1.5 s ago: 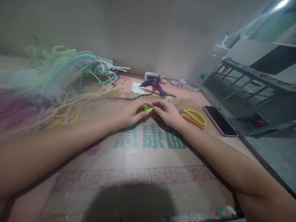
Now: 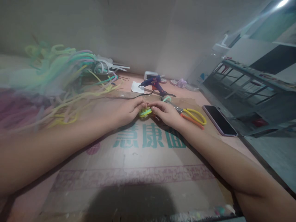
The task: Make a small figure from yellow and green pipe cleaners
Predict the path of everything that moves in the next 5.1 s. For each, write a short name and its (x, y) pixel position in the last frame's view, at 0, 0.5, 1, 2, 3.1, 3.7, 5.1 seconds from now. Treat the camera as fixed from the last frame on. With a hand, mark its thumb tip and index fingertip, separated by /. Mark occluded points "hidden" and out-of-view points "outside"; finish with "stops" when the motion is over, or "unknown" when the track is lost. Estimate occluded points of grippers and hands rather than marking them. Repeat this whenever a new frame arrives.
yellow and green pipe cleaner figure: (146, 113) (147, 117) (147, 118) (150, 109) (146, 108) stops
left hand: (146, 105)/(145, 110) (145, 103)/(146, 107) (143, 106)/(144, 106) (144, 105)/(145, 105) (149, 114)/(151, 105) (148, 112)/(145, 106) (148, 113)/(148, 107)
right hand: (152, 108)/(147, 107) (150, 112)/(147, 113) (152, 115)/(146, 114) (153, 106)/(152, 106) (151, 109)/(149, 106) (150, 109)/(149, 110) (151, 110)/(149, 110)

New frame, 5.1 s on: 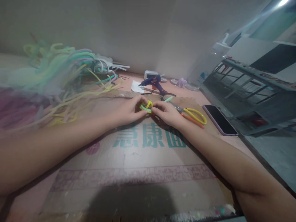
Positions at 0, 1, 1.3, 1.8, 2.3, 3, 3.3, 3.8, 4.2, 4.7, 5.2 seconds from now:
left hand: (148, 112)/(148, 107) (149, 114)/(145, 114) (149, 114)/(144, 114) (149, 114)/(144, 114) (150, 114)/(147, 114) (150, 113)/(147, 113) (149, 112)/(146, 112) (149, 110)/(148, 109) (147, 107)/(148, 110) (145, 110)/(145, 112) (145, 110)/(144, 112)
right hand: (151, 109)/(149, 110) (152, 109)/(147, 107) (151, 109)/(147, 107) (152, 109)/(147, 107) (152, 109)/(147, 108) (152, 108)/(148, 107) (153, 107)/(149, 102) (152, 108)/(151, 110) stops

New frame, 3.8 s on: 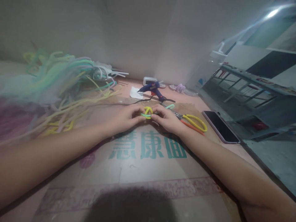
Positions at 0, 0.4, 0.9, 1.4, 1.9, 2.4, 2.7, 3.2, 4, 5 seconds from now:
left hand: (147, 118)/(146, 117) (145, 114)/(146, 117) (143, 117)/(143, 119) (143, 118)/(143, 120) (143, 118)/(143, 121) (143, 119)/(143, 121) (142, 113)/(143, 115) (143, 114)/(143, 116) stops
right hand: (150, 116)/(150, 117) (151, 114)/(150, 115) (150, 116)/(150, 117) (150, 117)/(149, 117) (150, 117)/(149, 119) (149, 117)/(148, 118) (152, 112)/(150, 111) (149, 117)/(145, 114) (151, 115)/(146, 113) (154, 111)/(150, 109)

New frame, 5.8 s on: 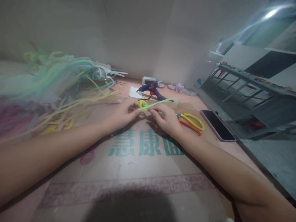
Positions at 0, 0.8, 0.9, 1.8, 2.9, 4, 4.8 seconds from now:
yellow and green pipe cleaner figure: (143, 106) (145, 109) (145, 109) (147, 113) (148, 113) (147, 114) (145, 112)
left hand: (141, 110)/(140, 111) (143, 113)/(143, 115) (142, 113)/(142, 114) (144, 117)/(145, 117) (143, 116)/(145, 116) (147, 120)/(145, 120) (146, 118)/(144, 115)
right hand: (151, 112)/(149, 113) (154, 108)/(155, 109) (154, 108)/(155, 110) (148, 113)/(150, 114) (150, 115)/(151, 118) (150, 113)/(150, 112) (149, 111)/(152, 111)

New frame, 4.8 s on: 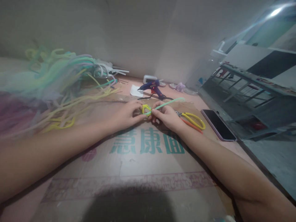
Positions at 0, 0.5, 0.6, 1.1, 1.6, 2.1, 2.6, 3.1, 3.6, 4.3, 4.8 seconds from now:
blue hot glue gun: (151, 86) (151, 86) (151, 86) (151, 86) (151, 86) (151, 86) (151, 86) (151, 86) (151, 86) (150, 86) (155, 81)
left hand: (147, 116)/(145, 114) (146, 113)/(144, 112) (146, 113)/(144, 112) (146, 113)/(144, 113) (145, 111)/(143, 111) (143, 112)/(143, 111) (144, 112)/(143, 112) (144, 112)/(142, 112) (145, 113)/(143, 112) (146, 116)/(145, 113) (146, 116)/(147, 114)
right hand: (151, 109)/(154, 109) (150, 110)/(154, 111) (150, 111)/(154, 111) (151, 111)/(153, 111) (151, 114)/(154, 115) (152, 114)/(152, 113) (153, 114)/(155, 115) (157, 112)/(157, 112) (162, 106)/(161, 105) (158, 93)/(160, 88) (156, 91)/(156, 87)

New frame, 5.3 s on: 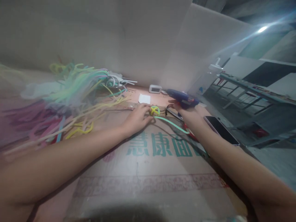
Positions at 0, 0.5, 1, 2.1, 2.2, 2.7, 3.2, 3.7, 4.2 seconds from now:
blue hot glue gun: (182, 98) (179, 113) (179, 111) (176, 114) stops
left hand: (152, 117)/(152, 116) (153, 117)/(151, 118) (153, 121)/(152, 122) (152, 112)/(148, 113) stops
right hand: (174, 103)/(172, 104) (174, 116)/(174, 120) (175, 113)/(174, 120) (172, 117)/(174, 118) stops

